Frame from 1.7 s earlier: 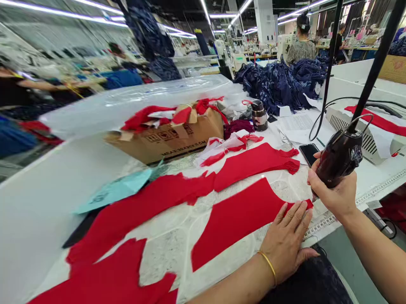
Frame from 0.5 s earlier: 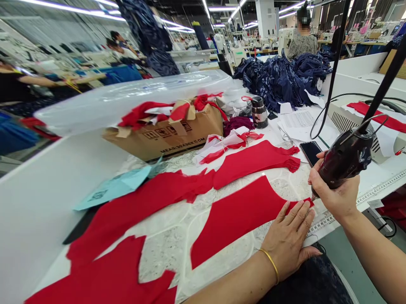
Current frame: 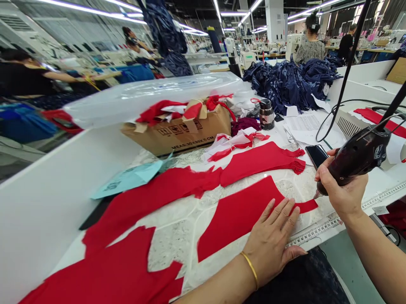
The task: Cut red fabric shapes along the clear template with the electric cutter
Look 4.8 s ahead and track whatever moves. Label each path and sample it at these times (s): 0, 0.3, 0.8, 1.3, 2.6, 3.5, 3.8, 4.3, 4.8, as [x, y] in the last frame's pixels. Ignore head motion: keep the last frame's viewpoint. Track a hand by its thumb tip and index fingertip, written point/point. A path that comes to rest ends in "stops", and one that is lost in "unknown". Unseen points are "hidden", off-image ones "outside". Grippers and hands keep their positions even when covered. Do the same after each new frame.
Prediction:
black electric cutter: [357, 157] [316, 147] [288, 135] [287, 136] [176, 205] [170, 210] [174, 196] [168, 202] [165, 209]
left hand: [305, 250]/[299, 210] [283, 227]/[277, 197] [287, 229]/[278, 197] [287, 229]/[278, 197] [275, 259]/[256, 222] [272, 256]/[255, 223] [271, 256]/[255, 224] [270, 255]/[255, 224] [270, 255]/[250, 222]
right hand: [317, 165]/[326, 157] [286, 158]/[295, 149] [264, 144]/[275, 139] [263, 146]/[273, 141] [141, 229]/[154, 210] [141, 229]/[151, 213] [142, 219]/[160, 205] [138, 227]/[150, 212] [131, 231]/[155, 207]

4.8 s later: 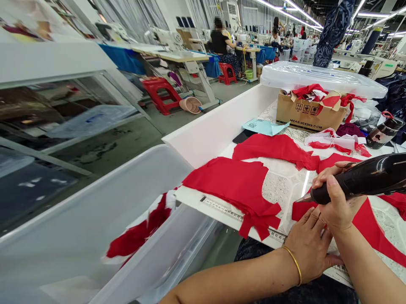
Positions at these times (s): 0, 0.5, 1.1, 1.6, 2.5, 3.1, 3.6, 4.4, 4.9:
black electric cutter: [363, 177] [362, 179] [365, 194] [383, 172] [377, 168] [373, 166] [369, 170] [395, 162] [393, 164]
left hand: [347, 264]/[336, 220] [345, 258]/[335, 219] [344, 250]/[343, 216] [346, 260]/[332, 215] [342, 255]/[329, 213] [342, 256]/[329, 213] [343, 255]/[330, 216] [340, 253]/[328, 211] [340, 251]/[326, 212]
right hand: [327, 174]/[337, 167] [324, 176]/[330, 169] [321, 192]/[330, 183] [344, 167]/[352, 163] unknown

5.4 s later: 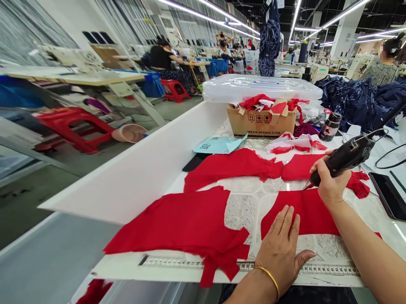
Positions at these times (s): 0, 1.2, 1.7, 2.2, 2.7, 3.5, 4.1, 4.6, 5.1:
black electric cutter: [344, 158] [365, 171] [344, 197] [353, 201] [369, 199] [389, 199] outside outside outside
left hand: [315, 255]/[298, 216] [294, 241]/[296, 216] [260, 245]/[278, 226] [264, 248]/[281, 233] [273, 245]/[291, 232] [293, 241]/[311, 231] [312, 240]/[327, 229] [328, 244]/[341, 231] [326, 246]/[343, 230]
right hand: [316, 158]/[323, 155] [332, 172]/[342, 166] [297, 209]/[305, 194] [313, 208]/[323, 195] [332, 203]/[341, 193] [352, 199]/[364, 196] [372, 200]/[383, 196] [387, 203]/[398, 200] outside

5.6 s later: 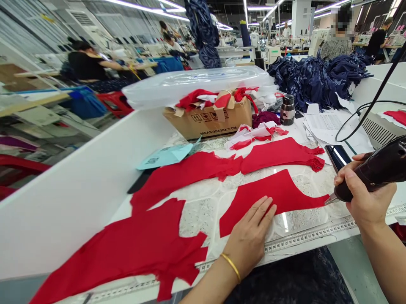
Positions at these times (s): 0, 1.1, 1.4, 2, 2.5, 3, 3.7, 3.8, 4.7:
black electric cutter: [377, 170] [330, 169] [333, 170] hidden hidden [329, 152] stops
red fabric panel with narrow strap: [265, 195] [267, 197] [269, 198] [232, 200] [153, 241] [150, 243] [121, 247] stops
red fabric panel with curved edges: [277, 154] [277, 154] [277, 154] [277, 154] [277, 154] [277, 154] [276, 154] [274, 155] [255, 203]
left hand: [256, 227]/[276, 207] [231, 215]/[227, 212] [226, 215]/[223, 224] [169, 202]/[165, 204] [45, 278]/[55, 270] [141, 242]/[149, 235] [246, 174]/[245, 176] [243, 172]/[245, 175] [201, 210]/[204, 217]
right hand: [341, 169]/[348, 163] [289, 177]/[298, 169] [307, 175]/[316, 165] unknown

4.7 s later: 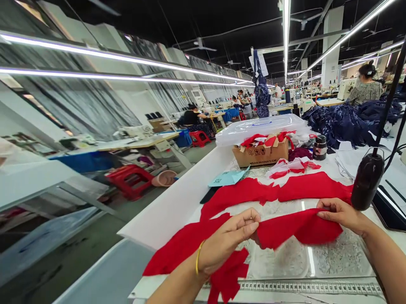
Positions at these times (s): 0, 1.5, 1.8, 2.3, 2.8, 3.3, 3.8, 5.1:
red fabric panel with curved edges: [295, 227] [295, 240] [283, 240] stops
sheer red mesh piece: [238, 193] [238, 193] [235, 196] [235, 195] [234, 197] [281, 232] [293, 278] [284, 241]
left hand: [259, 221]/[257, 230] [266, 242]/[272, 226] [266, 204]/[269, 200] [270, 195]/[268, 189] [265, 202]/[266, 202] [238, 225]/[246, 225] [266, 251]/[264, 258] [315, 265]/[314, 233]

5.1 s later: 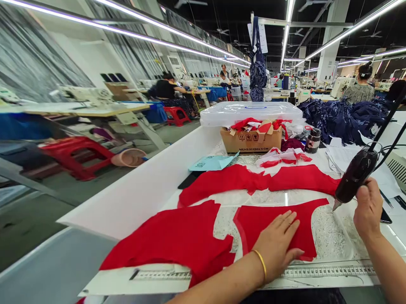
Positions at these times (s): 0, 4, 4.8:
black electric cutter: [355, 176] hidden [365, 168]
left hand: [301, 253]/[302, 223] [334, 237]/[321, 212] [329, 237]/[323, 213]

